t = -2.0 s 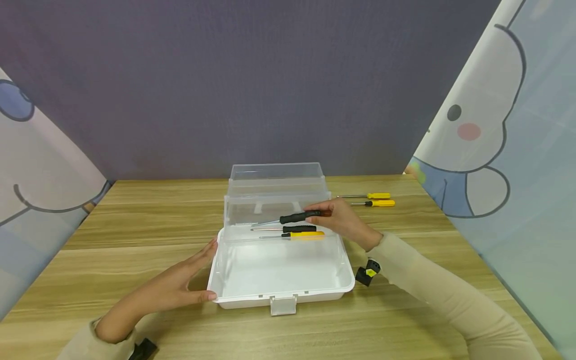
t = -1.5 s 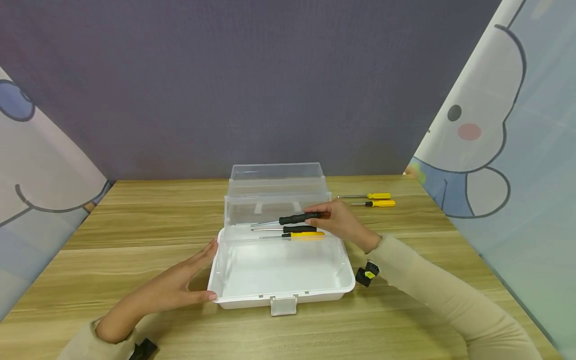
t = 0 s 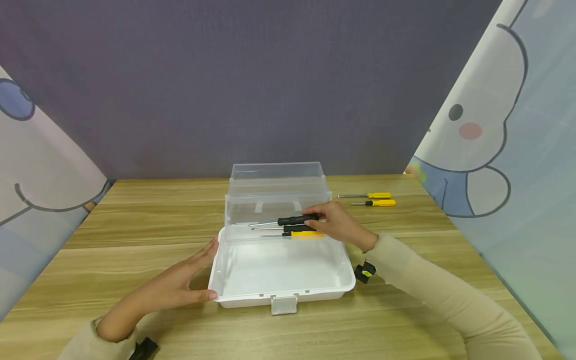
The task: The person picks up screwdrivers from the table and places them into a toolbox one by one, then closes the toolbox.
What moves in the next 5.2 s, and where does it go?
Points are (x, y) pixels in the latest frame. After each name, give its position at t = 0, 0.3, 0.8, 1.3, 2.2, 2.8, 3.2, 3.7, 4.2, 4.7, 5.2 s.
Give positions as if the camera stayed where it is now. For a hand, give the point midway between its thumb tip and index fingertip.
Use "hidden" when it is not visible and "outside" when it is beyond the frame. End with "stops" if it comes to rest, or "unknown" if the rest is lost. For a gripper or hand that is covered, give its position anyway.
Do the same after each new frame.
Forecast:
right hand: (303, 222) (304, 222) (303, 222) (303, 222) (305, 221) (307, 222) (311, 224) (323, 223) (333, 220) (342, 215) (348, 212)

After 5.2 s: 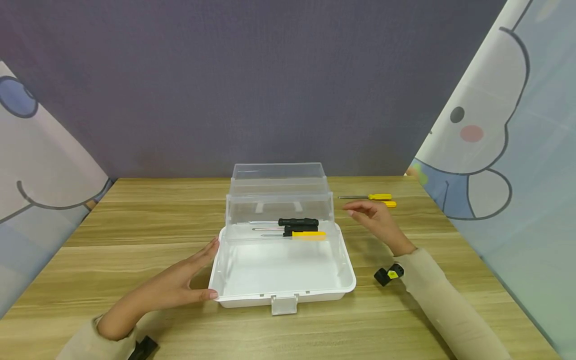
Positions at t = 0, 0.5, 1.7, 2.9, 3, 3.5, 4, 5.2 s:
right hand: (349, 213) (354, 211) (371, 207) (387, 205) (388, 205) (394, 205) stops

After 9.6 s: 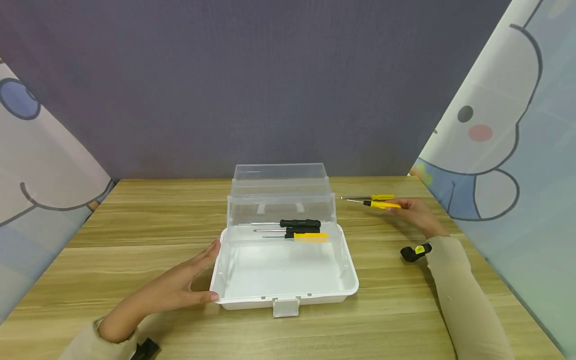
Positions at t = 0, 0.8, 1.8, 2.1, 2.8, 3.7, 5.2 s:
yellow screwdriver with black collar: (373, 204) (370, 198) (367, 192) (368, 192) (365, 192) (356, 195) (332, 203)
right hand: (391, 208) (386, 200) (384, 195) (384, 194) (382, 195) (373, 197) (347, 206)

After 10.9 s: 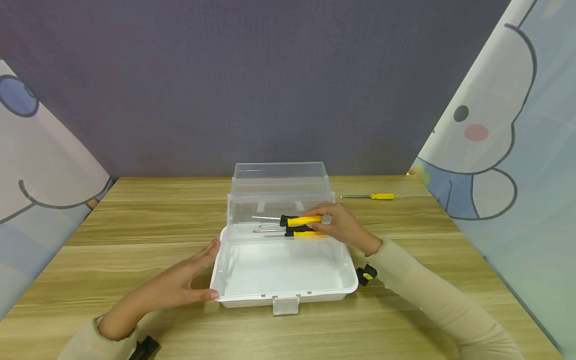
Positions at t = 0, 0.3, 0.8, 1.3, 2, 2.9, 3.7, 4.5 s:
right hand: (305, 225) (306, 227) (311, 225) (321, 221) (340, 215) (354, 206) (363, 202) (373, 197)

